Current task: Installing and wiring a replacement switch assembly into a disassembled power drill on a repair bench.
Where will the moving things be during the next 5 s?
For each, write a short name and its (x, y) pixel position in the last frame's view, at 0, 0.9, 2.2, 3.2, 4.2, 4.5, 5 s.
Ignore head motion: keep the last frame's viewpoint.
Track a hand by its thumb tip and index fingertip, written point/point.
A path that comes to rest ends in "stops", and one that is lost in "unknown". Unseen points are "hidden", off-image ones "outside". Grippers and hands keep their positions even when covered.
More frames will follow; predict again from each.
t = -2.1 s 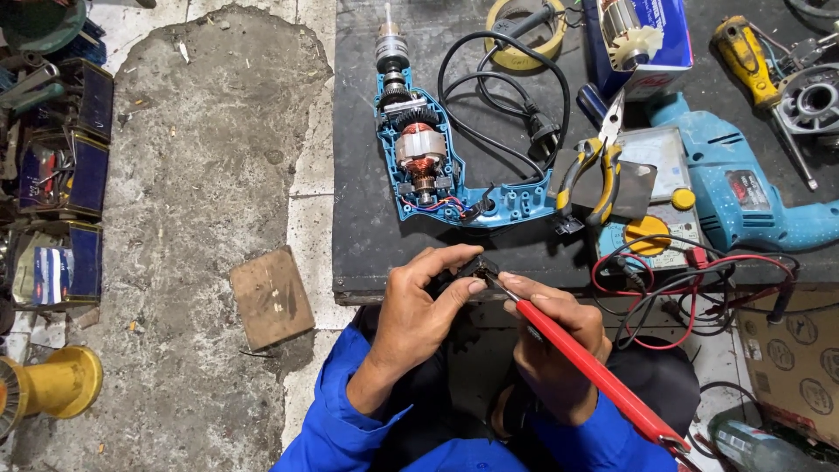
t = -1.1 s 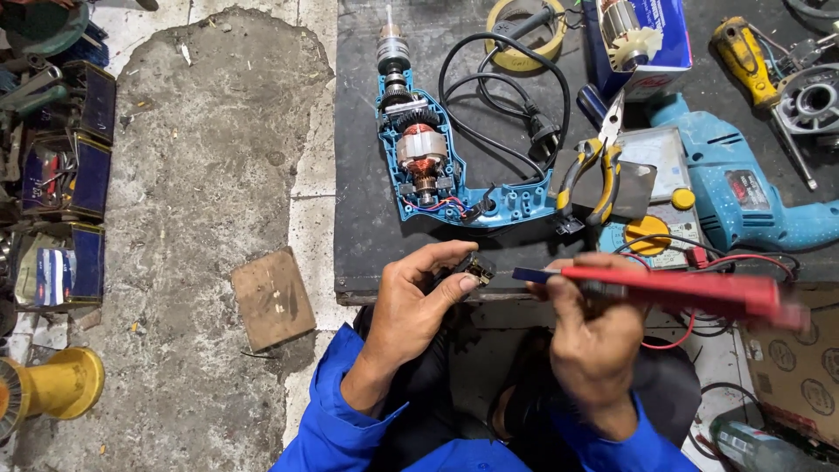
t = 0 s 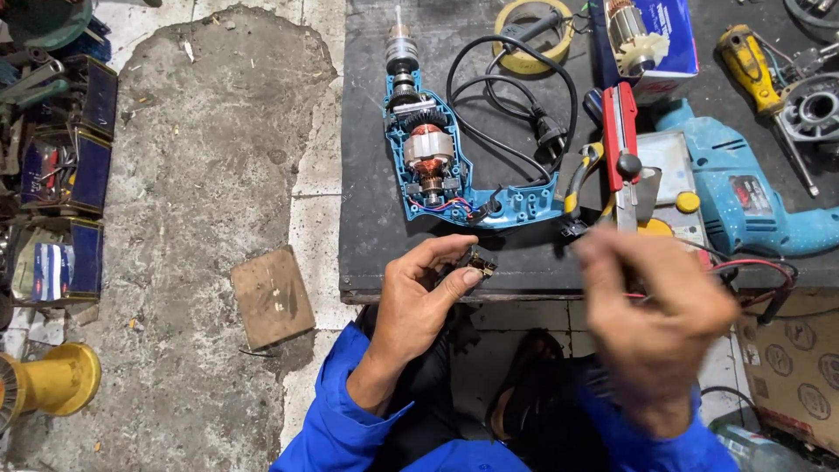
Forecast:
right hand: (586, 241)/(586, 239) (491, 285)/(496, 254) (496, 282)/(500, 255) (496, 285)/(500, 259) (502, 280)/(505, 251) (501, 278)/(505, 246) (500, 285)/(507, 251)

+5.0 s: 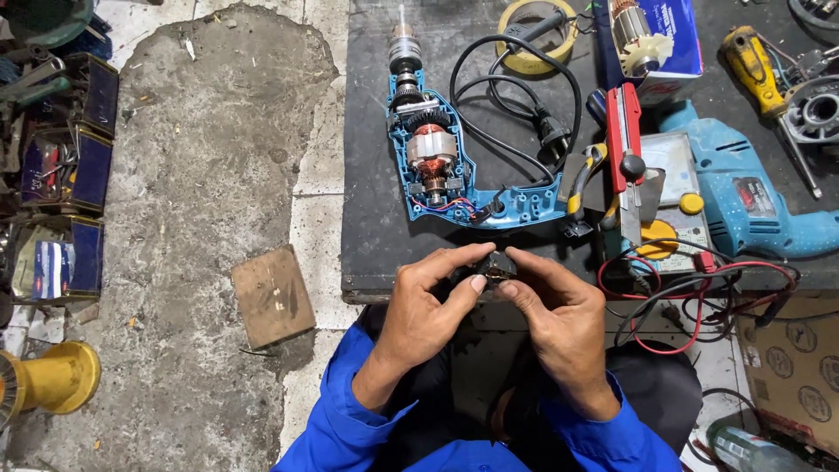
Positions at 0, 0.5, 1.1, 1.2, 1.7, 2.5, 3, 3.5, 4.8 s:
left hand: (478, 279)/(490, 246) (475, 276)/(484, 238) (476, 275)/(482, 235) (475, 272)/(482, 236) (466, 264)/(479, 227) (486, 285)/(482, 235) (487, 285)/(482, 234) (488, 285)/(483, 234) (487, 281)/(482, 241)
right hand: (503, 285)/(510, 251) (500, 282)/(507, 248) (506, 275)/(507, 243) (508, 272)/(505, 243) (511, 266)/(505, 240) (508, 266)/(503, 239) (510, 265)/(502, 239) (512, 264)/(504, 240) (591, 174)/(626, 149)

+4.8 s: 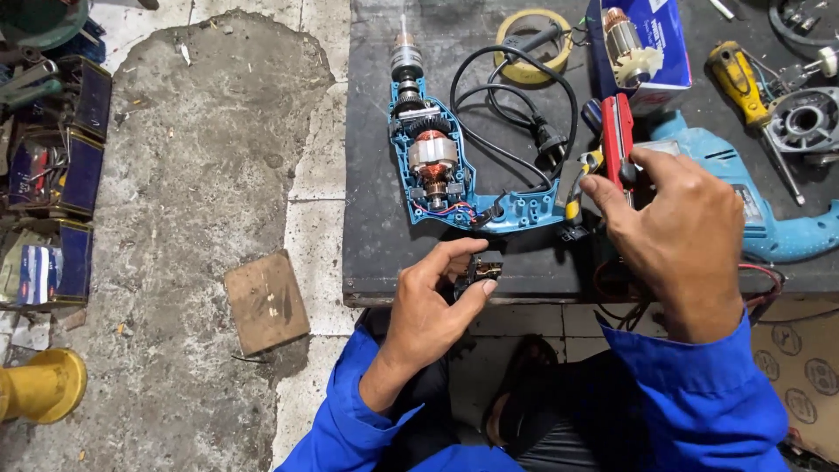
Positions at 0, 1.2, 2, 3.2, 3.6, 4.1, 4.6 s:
red utility knife: (619, 147) (663, 280) (668, 278) (617, 273) (623, 270) (642, 283) (644, 282)
right hand: (588, 179)/(621, 155) (571, 267)/(605, 243) (594, 272)/(601, 252) (549, 269)/(550, 250) (555, 271)/(559, 248) (563, 279)/(567, 251) (566, 277)/(573, 251)

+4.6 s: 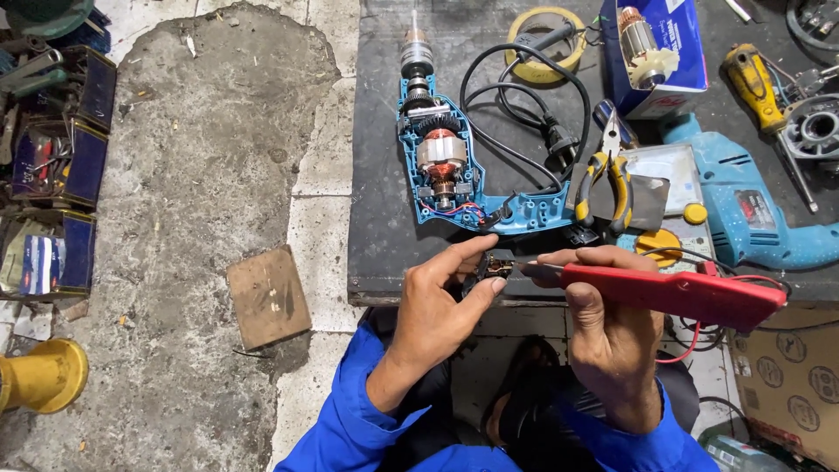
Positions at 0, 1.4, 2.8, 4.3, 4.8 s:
red utility knife: (659, 291) (535, 249) (539, 248) (678, 311) (635, 326)
right hand: (579, 284)/(585, 257) (505, 275)/(508, 253) (504, 274)/(510, 253) (623, 299)/(642, 270) (576, 309)/(594, 275)

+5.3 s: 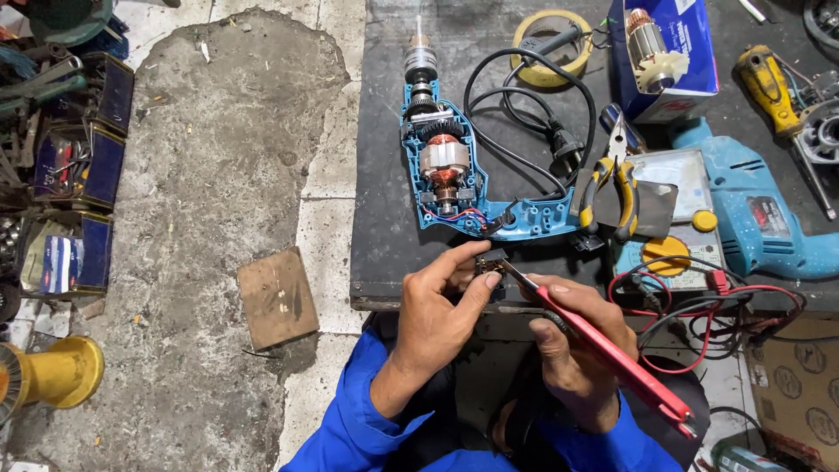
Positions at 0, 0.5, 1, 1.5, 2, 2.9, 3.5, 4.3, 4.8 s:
small black switch assembly: (490, 266) (491, 265) (495, 270) (493, 271) (492, 271) (495, 272) (489, 283) stops
red utility knife: (602, 347) (602, 360) (754, 99) (661, 140) stops
yellow and black needle-nose pliers: (612, 176) (612, 176) (612, 176) (601, 178) (626, 165) (603, 295) (588, 301) (581, 308) (580, 312)
left hand: (494, 275)/(489, 245) (495, 275)/(490, 245) (498, 280)/(492, 248) (495, 281)/(494, 251) (495, 281)/(492, 251) (503, 282)/(496, 248) (508, 286)/(499, 252) stops
right hand: (537, 326)/(556, 293) (529, 329)/(542, 299) (714, 126)/(737, 146) (568, 200)/(629, 170) (609, 182)/(661, 135) (681, 336)/(623, 274) (659, 324)/(603, 273) (621, 322)/(599, 277) (612, 323)/(598, 281)

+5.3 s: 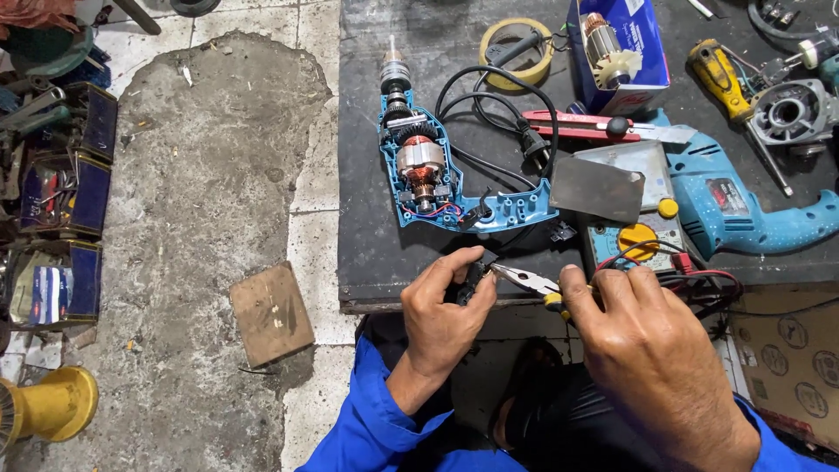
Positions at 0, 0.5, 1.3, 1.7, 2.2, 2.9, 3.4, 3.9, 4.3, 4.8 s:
yellow and black needle-nose pliers: (554, 294) (553, 294) (552, 298) (552, 298) (554, 296) (552, 299) (552, 300) (551, 297) (578, 286) (570, 269)
right hand: (595, 303)/(574, 269) (587, 303)/(572, 270) (584, 306)/(572, 273) (587, 308)/(572, 273) (594, 303)/(574, 272) (590, 308)/(571, 274) (590, 306)/(572, 275) (581, 303)/(568, 266) (633, 332)/(592, 262) (598, 307)/(574, 253)

